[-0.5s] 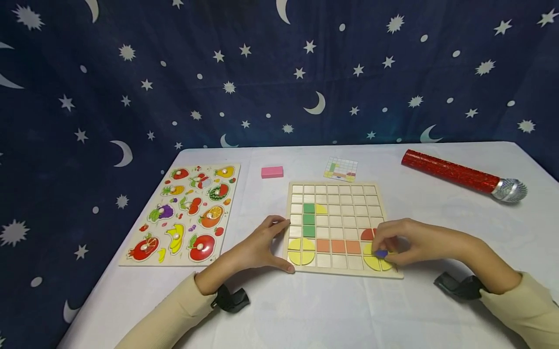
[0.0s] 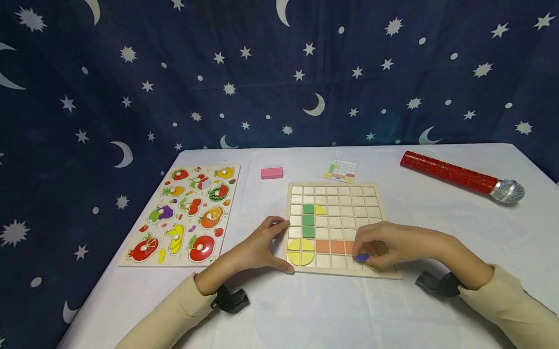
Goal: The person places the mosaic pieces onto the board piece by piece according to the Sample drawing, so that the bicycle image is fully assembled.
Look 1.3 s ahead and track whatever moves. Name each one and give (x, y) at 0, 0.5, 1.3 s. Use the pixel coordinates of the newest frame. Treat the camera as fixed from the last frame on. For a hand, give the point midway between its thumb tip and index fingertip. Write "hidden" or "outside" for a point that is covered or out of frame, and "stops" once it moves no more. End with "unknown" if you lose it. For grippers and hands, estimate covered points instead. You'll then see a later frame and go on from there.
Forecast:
small blue mosaic piece: (362, 258) (346, 261) (339, 259)
right hand: (363, 265) (349, 268) (342, 264)

